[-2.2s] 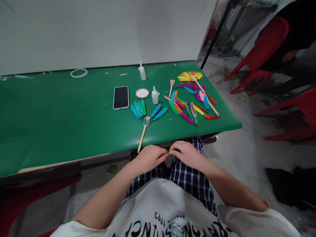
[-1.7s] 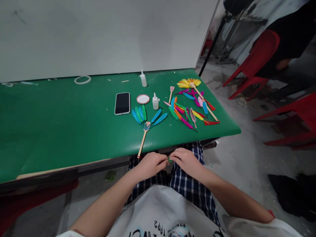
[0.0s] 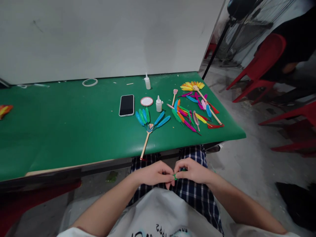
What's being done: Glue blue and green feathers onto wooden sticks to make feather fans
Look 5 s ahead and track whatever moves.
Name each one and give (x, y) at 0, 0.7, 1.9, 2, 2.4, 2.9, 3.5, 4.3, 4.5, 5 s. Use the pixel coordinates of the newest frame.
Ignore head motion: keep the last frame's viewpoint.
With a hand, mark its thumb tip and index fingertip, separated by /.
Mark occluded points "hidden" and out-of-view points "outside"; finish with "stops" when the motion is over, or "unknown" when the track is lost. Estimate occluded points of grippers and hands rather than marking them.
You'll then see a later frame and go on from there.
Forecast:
green feather: (176, 176) (175, 169) (174, 161) (174, 160) (175, 161) (176, 157) (179, 141) (182, 142) (181, 144) (178, 139)
left hand: (174, 179)/(174, 187) (172, 172)/(173, 179) (170, 164)/(170, 171) (172, 162)/(173, 168) (173, 163)/(175, 168) (173, 161)/(174, 165) (173, 154)/(175, 153) (176, 155)/(178, 155) (176, 155)/(178, 155) (173, 154)/(176, 154)
right hand: (175, 176)/(175, 178) (176, 168)/(174, 171) (176, 159)/(175, 161) (176, 158)/(176, 160) (178, 158)/(179, 161) (185, 151)/(184, 153) (181, 142)/(183, 144) (182, 140)/(181, 140) (183, 139)/(183, 137) (190, 136)/(188, 135)

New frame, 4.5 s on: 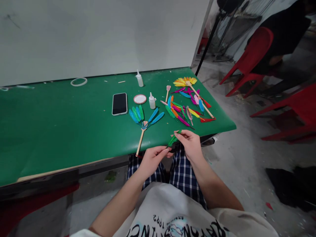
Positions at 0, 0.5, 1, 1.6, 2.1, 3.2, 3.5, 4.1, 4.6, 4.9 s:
green feather: (174, 138) (172, 134) (174, 141) (174, 135) (170, 136) (167, 138) (162, 137) (153, 138) stops
left hand: (170, 149)/(172, 149) (167, 149)/(170, 148) (167, 152)/(170, 150) (168, 150)/(172, 151) (166, 151)/(169, 152) (163, 152)/(166, 153) (157, 150)/(161, 152) (149, 149)/(153, 151) (148, 141)/(150, 140) (149, 142)/(152, 142)
right hand: (175, 134)/(175, 132) (182, 131)/(181, 130) (172, 142)/(173, 139) (166, 146)/(166, 142) (178, 132)/(178, 132) (181, 124)/(179, 125) (161, 134)/(165, 136) (152, 133)/(155, 136) (150, 137)/(148, 137) (152, 138)/(149, 139)

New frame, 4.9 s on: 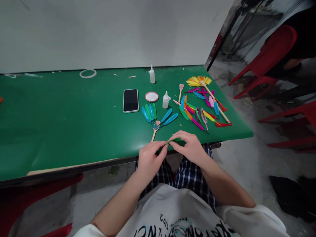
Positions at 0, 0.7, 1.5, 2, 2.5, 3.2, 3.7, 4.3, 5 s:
green feather: (172, 141) (171, 141) (171, 142) (173, 141) (178, 144) (174, 145) (173, 144) (147, 89) (141, 91)
left hand: (167, 146)/(169, 145) (165, 146)/(167, 146) (167, 148)/(166, 149) (159, 149)/(163, 138) (158, 153)/(167, 147) (160, 150)/(168, 145) (162, 147)/(166, 144) (147, 100)/(146, 102) (146, 103)/(146, 104)
right hand: (171, 142)/(168, 142) (172, 141)/(171, 141) (172, 139)/(171, 140) (203, 131)/(199, 126) (226, 199)/(207, 200) (181, 144)/(176, 142) (181, 141)/(178, 141) (175, 84)/(174, 85) (162, 105)/(163, 98)

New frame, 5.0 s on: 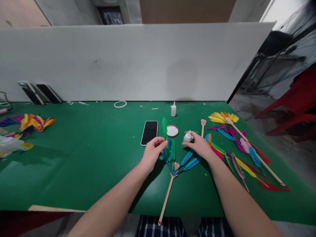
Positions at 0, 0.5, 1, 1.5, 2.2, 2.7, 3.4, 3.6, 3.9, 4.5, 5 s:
green feather: (164, 128) (160, 151) (161, 159) (161, 159) (163, 159) (164, 159) (163, 157) (163, 157) (163, 158) (164, 155) (173, 179)
white glue bottle: (188, 138) (190, 133) (198, 136) (197, 139) (196, 140) (193, 142) (194, 140) (194, 139) (192, 139) (195, 142) (196, 139)
left hand: (168, 142)/(166, 142) (171, 149)/(171, 148) (171, 152)/(175, 150) (170, 152)/(174, 149) (172, 154)/(175, 151) (172, 154)/(176, 151) (172, 154)/(175, 151) (172, 155)/(175, 151) (172, 154)/(175, 151) (171, 153)/(176, 149) (177, 163)/(184, 160)
right hand: (183, 143)/(184, 134) (191, 131)/(191, 129) (191, 132)/(197, 132) (188, 136)/(196, 137) (190, 136)/(194, 139) (190, 136)/(193, 140) (191, 133)/(188, 131) (186, 133)/(186, 134) (181, 138)/(184, 135) (193, 128)/(187, 130) (208, 124)/(194, 138)

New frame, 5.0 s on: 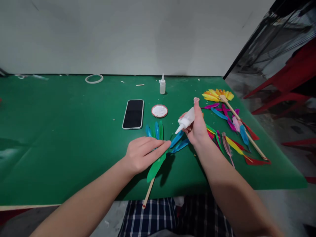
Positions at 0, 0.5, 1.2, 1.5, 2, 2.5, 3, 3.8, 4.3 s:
right hand: (202, 101)/(184, 118) (200, 101)/(185, 117) (198, 101)/(185, 117) (199, 101)/(186, 118) (199, 102)/(184, 118) (201, 100)/(185, 106) (202, 106)/(184, 117) (211, 105)/(185, 114) (210, 103)/(188, 119)

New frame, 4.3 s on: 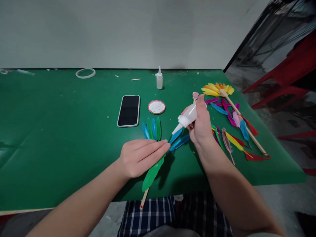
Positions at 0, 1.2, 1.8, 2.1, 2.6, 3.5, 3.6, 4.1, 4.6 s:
green feather: (153, 173) (153, 173) (153, 172) (153, 173) (153, 173) (153, 173) (153, 173) (152, 172) (151, 179)
white glue bottle: (188, 117) (188, 117) (188, 117) (189, 117) (190, 117) (191, 118) (190, 118) (190, 120) (201, 115)
right hand: (211, 97)/(186, 115) (205, 96)/(181, 110) (202, 96)/(184, 111) (203, 96)/(186, 112) (208, 101)/(185, 107) (209, 102)/(187, 112) (208, 102)/(186, 112) (207, 103)/(186, 116) (225, 96)/(195, 112)

